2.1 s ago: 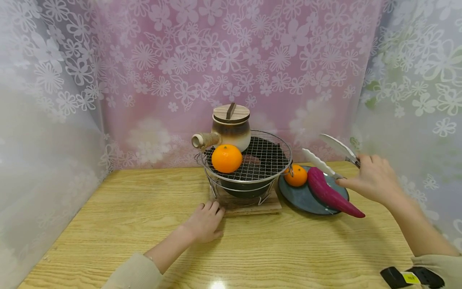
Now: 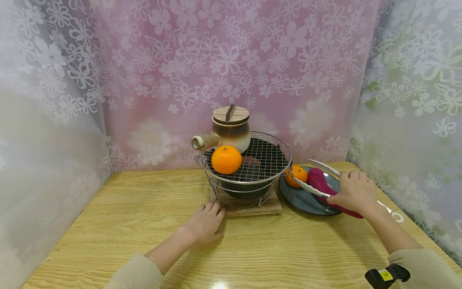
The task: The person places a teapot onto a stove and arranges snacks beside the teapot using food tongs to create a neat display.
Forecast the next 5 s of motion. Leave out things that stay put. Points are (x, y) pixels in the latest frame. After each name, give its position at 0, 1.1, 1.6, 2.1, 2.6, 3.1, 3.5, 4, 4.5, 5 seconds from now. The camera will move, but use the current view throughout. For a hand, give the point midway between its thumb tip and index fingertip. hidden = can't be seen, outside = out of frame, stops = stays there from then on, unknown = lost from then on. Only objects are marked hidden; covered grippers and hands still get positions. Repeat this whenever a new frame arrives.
metal tongs with white tips: (331, 188) (325, 191) (323, 190) (322, 190) (322, 189) (325, 188) (327, 186) (332, 181) (339, 177) (344, 170)
orange: (296, 177) (296, 177) (296, 177) (296, 177) (296, 176) (296, 175) (298, 172) (302, 166) (307, 161) (308, 153)
right hand: (339, 191) (329, 194) (328, 191) (327, 191) (328, 190) (330, 189) (332, 187) (337, 182) (343, 177) (349, 172)

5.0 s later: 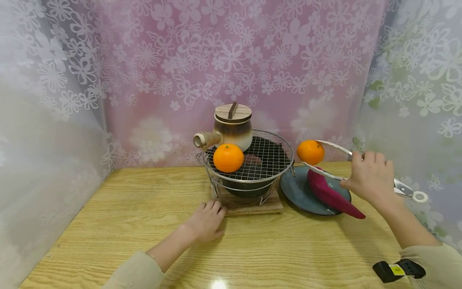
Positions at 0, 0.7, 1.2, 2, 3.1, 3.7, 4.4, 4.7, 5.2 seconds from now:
metal tongs with white tips: (346, 170) (352, 163) (354, 160) (344, 160) (330, 163) (324, 164) (321, 164) (320, 163) (318, 161)
orange: (310, 153) (312, 145) (310, 141) (295, 142) (276, 155) (270, 158) (267, 159) stops
right hand: (352, 172) (357, 164) (358, 160) (347, 159) (330, 162) (325, 161) (321, 161) (319, 161) (316, 160)

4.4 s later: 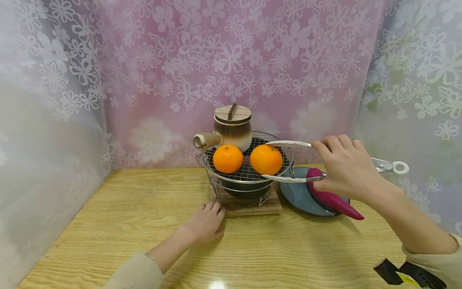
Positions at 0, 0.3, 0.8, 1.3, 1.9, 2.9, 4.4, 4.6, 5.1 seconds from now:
metal tongs with white tips: (320, 165) (319, 164) (317, 162) (314, 159) (312, 159) (312, 160) (341, 171) (346, 173) (353, 186)
right hand: (320, 162) (318, 162) (315, 161) (311, 159) (309, 157) (310, 158) (342, 170) (346, 172) (354, 188)

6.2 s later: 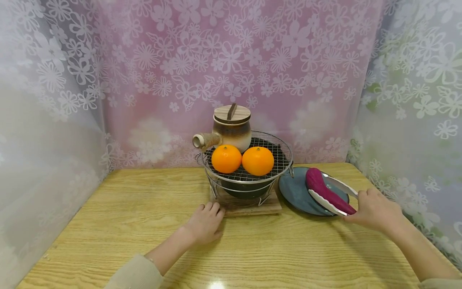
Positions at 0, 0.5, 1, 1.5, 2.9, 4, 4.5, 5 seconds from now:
metal tongs with white tips: (352, 209) (351, 213) (350, 213) (348, 214) (351, 208) (348, 195) (347, 187) (348, 179)
purple sweet potato: (328, 194) (328, 194) (328, 196) (328, 195) (329, 187) (326, 171) (324, 164) (324, 157)
right hand: (356, 213) (357, 217) (356, 217) (353, 218) (358, 212) (353, 198) (352, 191) (354, 184)

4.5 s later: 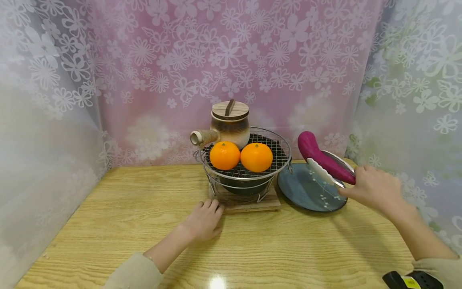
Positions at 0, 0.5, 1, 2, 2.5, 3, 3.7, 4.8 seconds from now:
metal tongs with white tips: (346, 183) (347, 175) (346, 167) (332, 156) (322, 152) (312, 152) (303, 154) (294, 153)
purple sweet potato: (323, 161) (323, 153) (321, 146) (306, 137) (297, 134) (289, 135) (280, 138) (273, 137)
right hand: (351, 187) (353, 180) (350, 174) (333, 161) (325, 158) (319, 159) (307, 160) (300, 159)

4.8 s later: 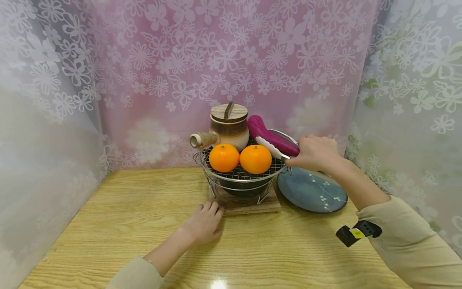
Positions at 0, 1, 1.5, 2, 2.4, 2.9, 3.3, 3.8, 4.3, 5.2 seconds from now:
metal tongs with white tips: (292, 154) (287, 155) (289, 155) (305, 155) (318, 157) (331, 162) (339, 165) (349, 175) (353, 188) (341, 204)
right hand: (299, 160) (295, 163) (296, 162) (304, 160) (315, 159) (327, 161) (334, 163) (347, 175) (350, 184) (340, 203)

